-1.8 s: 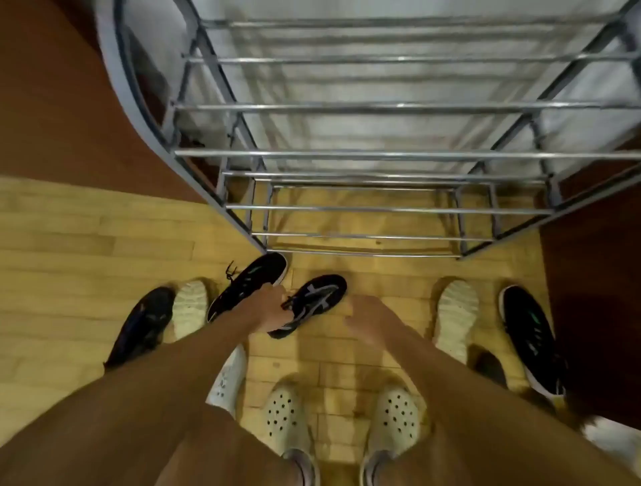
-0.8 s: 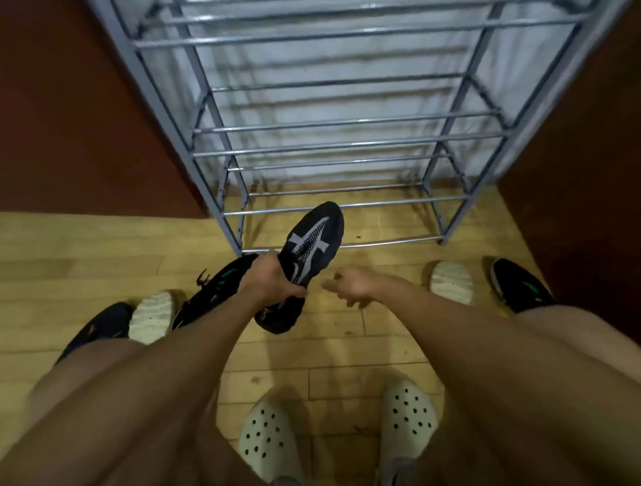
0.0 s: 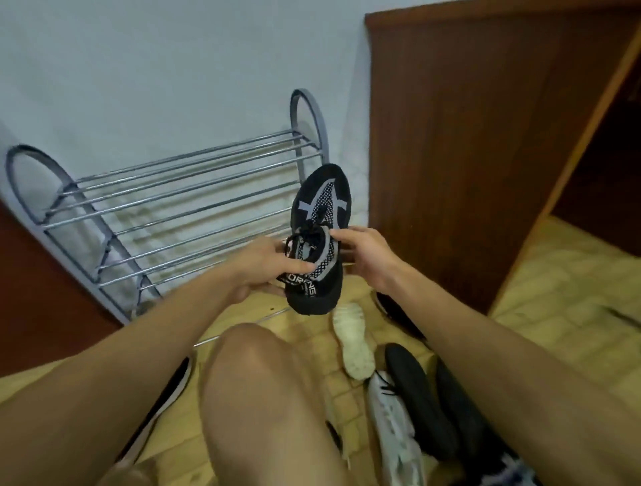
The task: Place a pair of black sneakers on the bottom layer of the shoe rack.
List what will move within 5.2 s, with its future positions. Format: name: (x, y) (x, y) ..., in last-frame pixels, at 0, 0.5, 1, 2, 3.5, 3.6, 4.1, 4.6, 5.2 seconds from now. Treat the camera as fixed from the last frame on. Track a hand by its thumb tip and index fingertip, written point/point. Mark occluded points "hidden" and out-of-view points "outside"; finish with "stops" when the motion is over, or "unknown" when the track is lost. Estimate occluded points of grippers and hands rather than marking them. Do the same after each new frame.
black sneaker with grey mesh pattern: (319, 238) (415, 295) (423, 422) (431, 414) (284, 289) (281, 285) (287, 278) stops
black sneaker with grey mesh pattern: (506, 473) (506, 473) (506, 473) (485, 467) (314, 283) (310, 281) (311, 269) stops
left hand: (318, 268)/(313, 255) (422, 332)/(412, 320) (419, 455)/(413, 442) (438, 460)/(434, 442) (289, 301)/(281, 296) (286, 297)/(277, 294) (286, 285)/(284, 287) (298, 290)/(300, 291) (360, 349)/(363, 346)
right hand: (330, 236)/(325, 237) (444, 320)/(444, 330) (533, 478)/outside outside (321, 290)/(326, 287) (317, 285)/(320, 285) (322, 277)/(321, 275) (340, 291)/(340, 290) (385, 345)/(385, 343)

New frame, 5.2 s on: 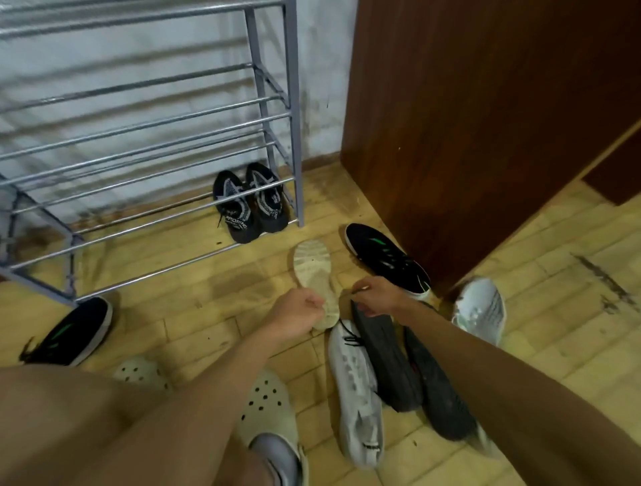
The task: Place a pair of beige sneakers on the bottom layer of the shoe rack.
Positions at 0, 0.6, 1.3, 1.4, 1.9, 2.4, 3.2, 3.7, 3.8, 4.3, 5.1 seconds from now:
beige sneaker with pink and grey panels: (316, 281) (316, 281) (293, 269) (284, 246) (217, 173) outside outside outside outside outside outside
left hand: (324, 308)/(328, 301) (300, 293)/(305, 289) (297, 296)/(287, 284) (310, 290)/(289, 274) (206, 190)/(204, 190) (12, 132)/(31, 73) outside outside outside outside outside
right hand: (353, 297)/(352, 292) (315, 302)/(339, 287) (292, 285)/(299, 287) (280, 272)/(286, 271) (226, 161)/(211, 148) (83, 50)/(100, 31) outside outside outside outside outside

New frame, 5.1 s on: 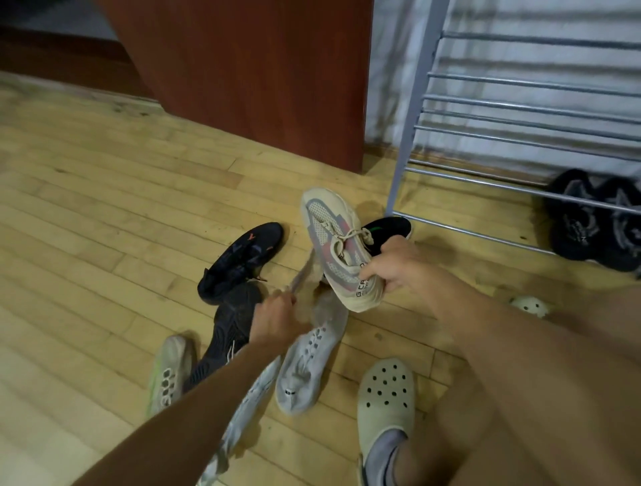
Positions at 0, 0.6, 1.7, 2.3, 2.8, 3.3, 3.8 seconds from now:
beige sneaker with pink and grey panels: (340, 248) (376, 280) (468, 252) (496, 214) (478, 201) (473, 194) (473, 194)
beige sneaker with pink and grey panels: (311, 286) (315, 301) (391, 254) (451, 195) (443, 190) (439, 182) (439, 182)
left hand: (304, 324)/(294, 308) (308, 336)/(306, 349) (379, 282)/(372, 280) (438, 218)/(437, 219) (429, 203)/(420, 201) (429, 197)/(425, 200) (381, 201)/(381, 203)
right hand: (354, 278)/(369, 268) (386, 298)/(393, 286) (489, 264)/(486, 263) (494, 231)/(496, 232) (480, 217)/(478, 219) (487, 219)/(482, 223) (444, 204)/(432, 210)

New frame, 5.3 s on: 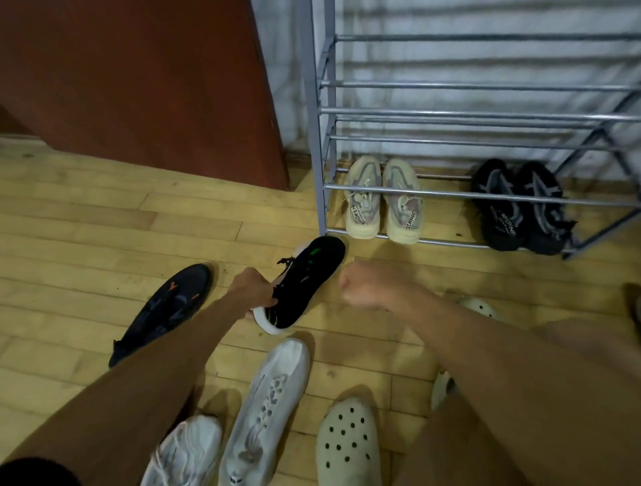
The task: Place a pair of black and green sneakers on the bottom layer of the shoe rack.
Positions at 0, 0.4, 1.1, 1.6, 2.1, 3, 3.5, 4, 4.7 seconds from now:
black and green sneaker with white sole: (301, 284) (308, 247) outside outside outside (619, 366) (618, 379) (588, 375) outside
black and green sneaker with white sole: (635, 306) (635, 306) (635, 306) (635, 306) (635, 306) (635, 306) (639, 367) (612, 396) outside
left hand: (274, 300)/(266, 303) (255, 296)/(257, 297) unknown

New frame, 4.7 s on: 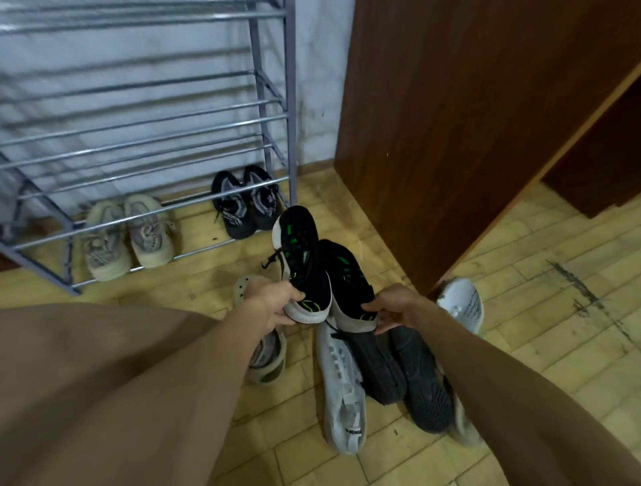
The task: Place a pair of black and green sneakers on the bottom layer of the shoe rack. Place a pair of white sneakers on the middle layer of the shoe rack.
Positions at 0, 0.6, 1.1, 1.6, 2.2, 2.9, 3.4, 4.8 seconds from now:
black and green sneaker with white sole: (301, 264) (207, 209) (212, 163) stops
black and green sneaker with white sole: (347, 286) (276, 196) (257, 159) (252, 158) stops
white low-top sneaker: (342, 387) (342, 387) (342, 387) (342, 387) (342, 387) (342, 387) (316, 355) outside
left hand: (304, 297)/(295, 292) (212, 237)/(207, 230) (206, 186)/(199, 182) (208, 178)/(207, 183) (288, 204)/(286, 216) (343, 364)/(344, 365) (301, 341)/(304, 345) outside
right hand: (361, 311)/(365, 311) (293, 227)/(303, 224) (267, 179)/(272, 179) (264, 170)/(269, 170) (325, 224)/(324, 219) (356, 414)/(367, 422) (301, 392)/(309, 387) outside

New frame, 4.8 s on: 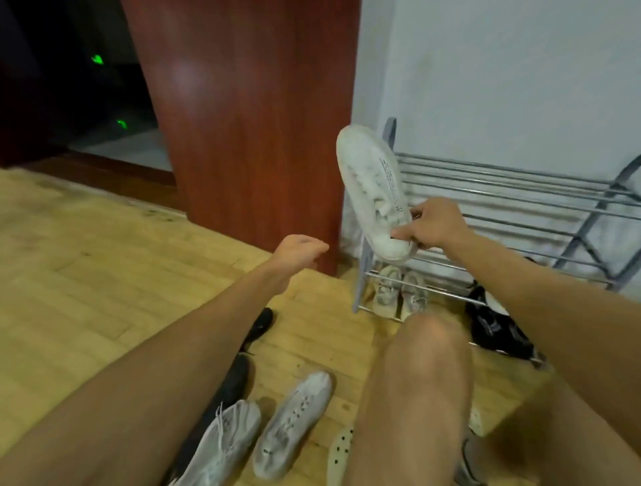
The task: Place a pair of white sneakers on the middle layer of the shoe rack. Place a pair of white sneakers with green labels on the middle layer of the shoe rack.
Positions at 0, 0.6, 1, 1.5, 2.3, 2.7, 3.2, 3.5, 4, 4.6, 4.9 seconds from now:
white low-top sneaker: (376, 193) (289, 311) (310, 330) (327, 338) (373, 285) (449, 286) (443, 267) (431, 264) stops
white low-top sneaker: (293, 425) (293, 425) (293, 425) (299, 430) (316, 308) (395, 288) (410, 262) (402, 259) stops
left hand: (328, 244)/(328, 247) (253, 382)/(256, 382) (287, 440)/(266, 417) (289, 455)/(278, 420) (306, 337)/(308, 332) (383, 301)/(381, 298) (404, 270)/(401, 267) (392, 263)/(389, 261) (389, 265)/(389, 266) (243, 409)/(241, 405) outside/(183, 477)
right hand: (387, 237)/(404, 233) (289, 339)/(303, 335) (309, 351)/(323, 350) (325, 360)/(337, 356) (379, 304)/(384, 299) (452, 297)/(459, 299) (444, 272)/(449, 279) (434, 273)/(435, 277) (431, 275)/(427, 280) (303, 347)/(298, 346) (298, 371)/(294, 372)

